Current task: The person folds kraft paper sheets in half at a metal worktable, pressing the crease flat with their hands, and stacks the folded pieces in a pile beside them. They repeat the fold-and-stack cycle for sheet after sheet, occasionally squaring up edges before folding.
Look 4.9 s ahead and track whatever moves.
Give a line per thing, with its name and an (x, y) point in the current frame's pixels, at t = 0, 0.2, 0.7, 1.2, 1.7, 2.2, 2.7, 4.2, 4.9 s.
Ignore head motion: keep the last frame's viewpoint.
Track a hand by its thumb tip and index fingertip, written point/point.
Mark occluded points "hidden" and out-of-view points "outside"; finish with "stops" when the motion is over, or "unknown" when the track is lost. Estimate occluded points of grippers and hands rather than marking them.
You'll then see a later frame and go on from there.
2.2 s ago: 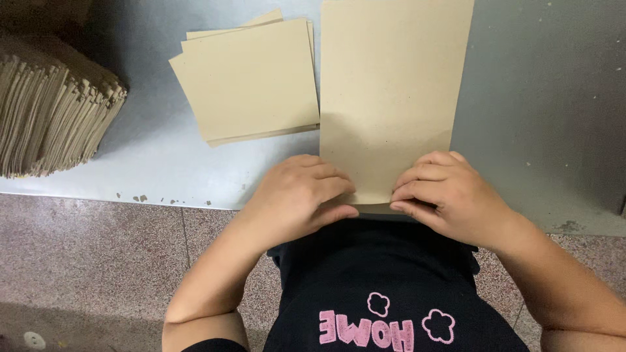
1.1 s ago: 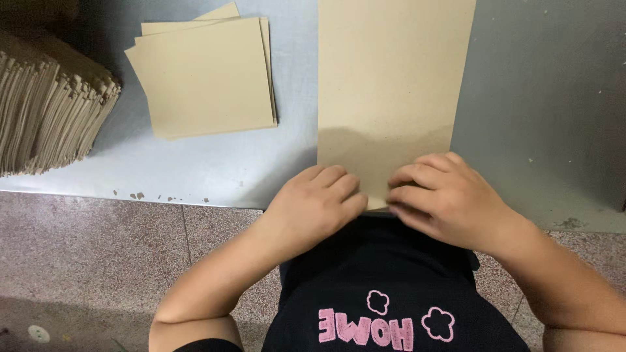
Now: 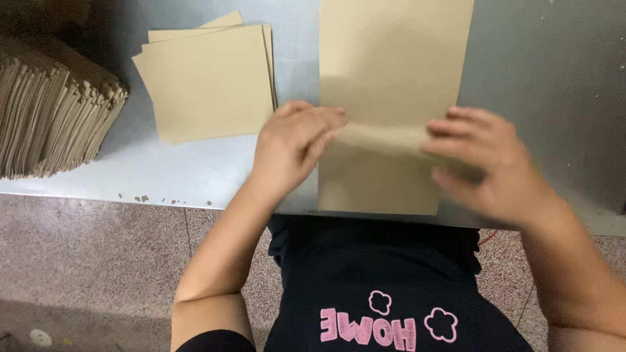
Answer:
kraft paper sheet: (389, 83) (398, 63) (394, 61) (389, 61) (228, 83) (221, 90) stops
kraft paper sheet: (386, 161) (386, 161) (386, 161) (386, 161) (390, 103) (389, 104) (390, 101) (388, 106) (388, 99)
left hand: (333, 132)/(340, 117) (337, 103)/(319, 64) (355, 116)/(333, 77) (353, 127)/(370, 95) (206, 122)/(215, 119) (358, 214)/(352, 199) (351, 209)/(349, 195) (338, 213)/(341, 198) (339, 199)/(346, 186)
right hand: (436, 178)/(426, 141) (444, 116)/(473, 84) (394, 129)/(397, 101) (414, 177)/(421, 146) (385, 218)/(376, 195) (386, 211)/(380, 196) (390, 222)/(384, 195) (393, 222)/(384, 193) (397, 197)/(398, 190)

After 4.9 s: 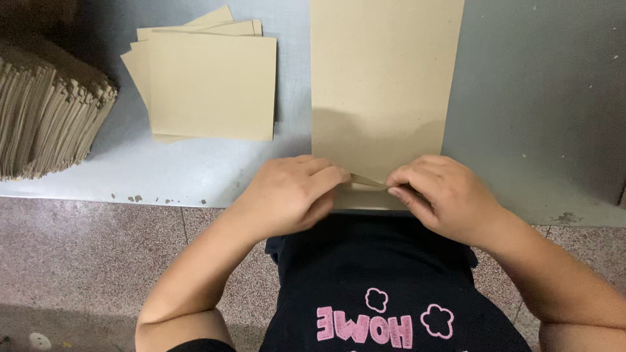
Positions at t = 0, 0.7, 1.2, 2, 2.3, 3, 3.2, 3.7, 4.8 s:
kraft paper sheet: (381, 93) (382, 103) (375, 93) (374, 92) (370, 91) (217, 91) stops
kraft paper sheet: hidden hidden (382, 101) (382, 101) (382, 101) (376, 152) (374, 132) (381, 146) (382, 142)
left hand: (335, 195)/(342, 182) (315, 172)/(332, 156) (328, 127)/(321, 104) (341, 165)/(352, 133) (336, 158)/(352, 128) (342, 206)/(319, 110) (368, 164)/(362, 125) (352, 153)/(349, 129) (283, 185)/(295, 172)
right hand: (393, 192)/(394, 185) (421, 206)/(412, 191) (419, 119)/(471, 62) (422, 185)/(429, 159) (381, 215)/(378, 196) (450, 199)/(440, 181) (450, 149)/(453, 127) (435, 133)/(424, 120) (444, 140)/(466, 124)

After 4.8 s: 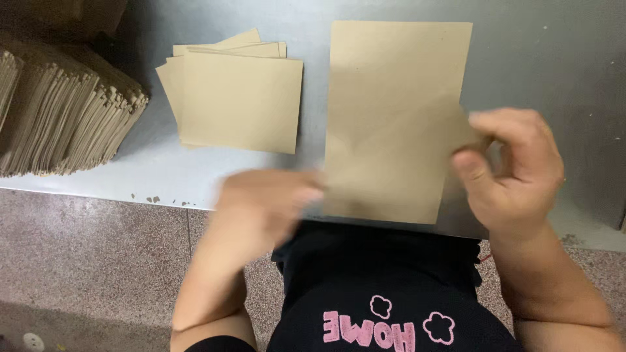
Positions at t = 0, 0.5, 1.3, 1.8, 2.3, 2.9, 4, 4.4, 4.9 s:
kraft paper sheet: (391, 156) (233, 105) (235, 103) (235, 103) (235, 103) (235, 103) hidden hidden hidden
kraft paper sheet: (394, 115) (393, 119) (455, 161) (392, 157) (379, 185) (412, 200) (233, 103) stops
left hand: (296, 192)/(307, 181) (187, 151)/(199, 117) (374, 186)/(384, 116) (364, 176)/(361, 150) (364, 175)/(363, 167) (355, 228)/(330, 232) (354, 228)/(361, 208) (351, 224)/(352, 209) (352, 199)/(345, 156)
right hand: (450, 157)/(471, 143) (376, 227)/(377, 210) (488, 199)/(493, 182) (449, 158)/(459, 109) (437, 153)/(436, 134) (472, 147)/(482, 149) (380, 223)/(379, 207) (382, 222)/(379, 207) (385, 209)/(382, 197)

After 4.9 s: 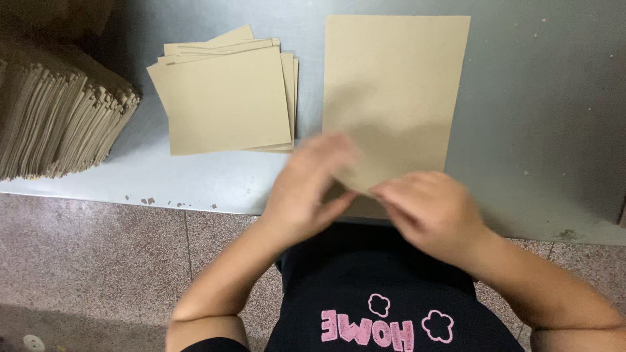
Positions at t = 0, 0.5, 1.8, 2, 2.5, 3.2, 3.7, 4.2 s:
kraft paper sheet: (391, 110) (394, 172) (404, 204) (430, 198) (225, 74) (231, 113) stops
kraft paper sheet: hidden (391, 114) (391, 114) (391, 114) (391, 114) (390, 115) (391, 114) (376, 178)
left hand: (350, 197)/(342, 154) (381, 206)/(390, 148) (405, 211)/(388, 208) (377, 218)/(352, 224) (188, 144)/(203, 133) (285, 193)/(298, 177) (293, 165)/(265, 108) (374, 225)/(376, 154)
right hand: (384, 207)/(380, 194) (446, 165)/(476, 111) (407, 180)/(423, 176) (472, 139)/(489, 149) (369, 222)/(378, 201) (367, 220)/(368, 204) (370, 217)/(369, 208) (453, 183)/(454, 168)

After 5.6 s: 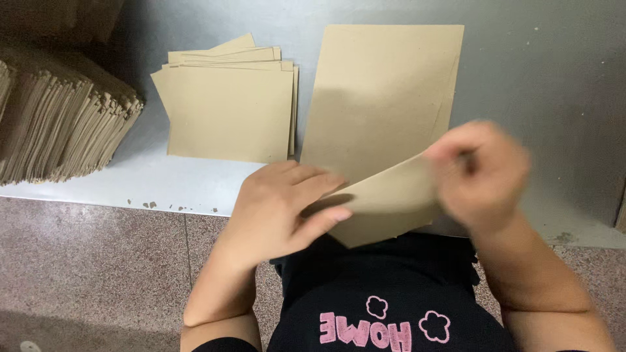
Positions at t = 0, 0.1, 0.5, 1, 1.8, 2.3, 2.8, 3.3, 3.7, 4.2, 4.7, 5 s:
kraft paper sheet: (386, 200) (375, 201) (231, 108) stops
kraft paper sheet: (379, 122) (379, 122) (378, 123) (388, 112) (387, 114) (387, 114) (352, 135) (394, 168) (379, 172) (387, 180) (405, 218) (327, 135)
left hand: (340, 208)/(327, 207) (321, 202)/(319, 195) (224, 157)/(226, 134) (322, 206)/(320, 188) (343, 227)/(349, 202) (342, 224)/(348, 203) (353, 210)/(294, 118) (380, 194)/(366, 144) (371, 224)/(338, 196) (360, 187)/(353, 167) (364, 231)/(330, 236) (225, 178)/(232, 176)
right hand: (431, 147)/(443, 151) (406, 165)/(424, 155) (346, 232)/(339, 198) (390, 198)/(377, 181) (382, 226)/(374, 190) (385, 229)/(370, 199) (408, 209)/(392, 191) (422, 168)/(438, 116) (410, 192)/(424, 143) (435, 155)/(451, 128) (436, 157)/(439, 162) (413, 166)/(430, 138)

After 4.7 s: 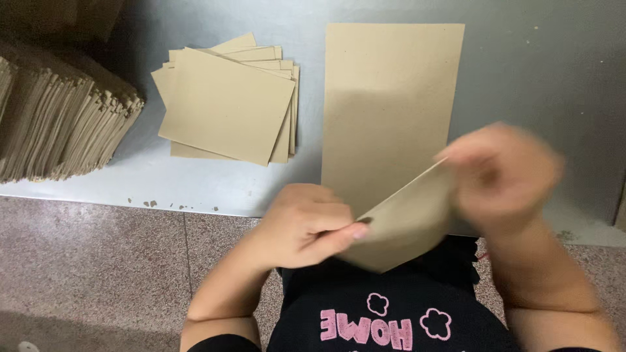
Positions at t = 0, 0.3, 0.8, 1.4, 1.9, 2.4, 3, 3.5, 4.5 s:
kraft paper sheet: (406, 217) (328, 133) (217, 99) stops
kraft paper sheet: (388, 119) (388, 119) (389, 119) (407, 111) (403, 111) (403, 112) (401, 112) (394, 116) (396, 170)
left hand: (365, 230)/(331, 235) (226, 176)/(233, 174) (209, 177)/(203, 143) (337, 209)/(349, 186) (336, 223)/(340, 197) (342, 221)/(344, 194) (337, 227)/(349, 201) (335, 204)/(351, 183) (378, 193)/(376, 154)
right hand: (437, 156)/(440, 160) (413, 165)/(431, 136) (373, 222)/(374, 206) (371, 217)/(369, 202) (378, 228)/(374, 202) (380, 228)/(375, 198) (384, 222)/(369, 191) (385, 228)/(378, 196) (419, 174)/(430, 142)

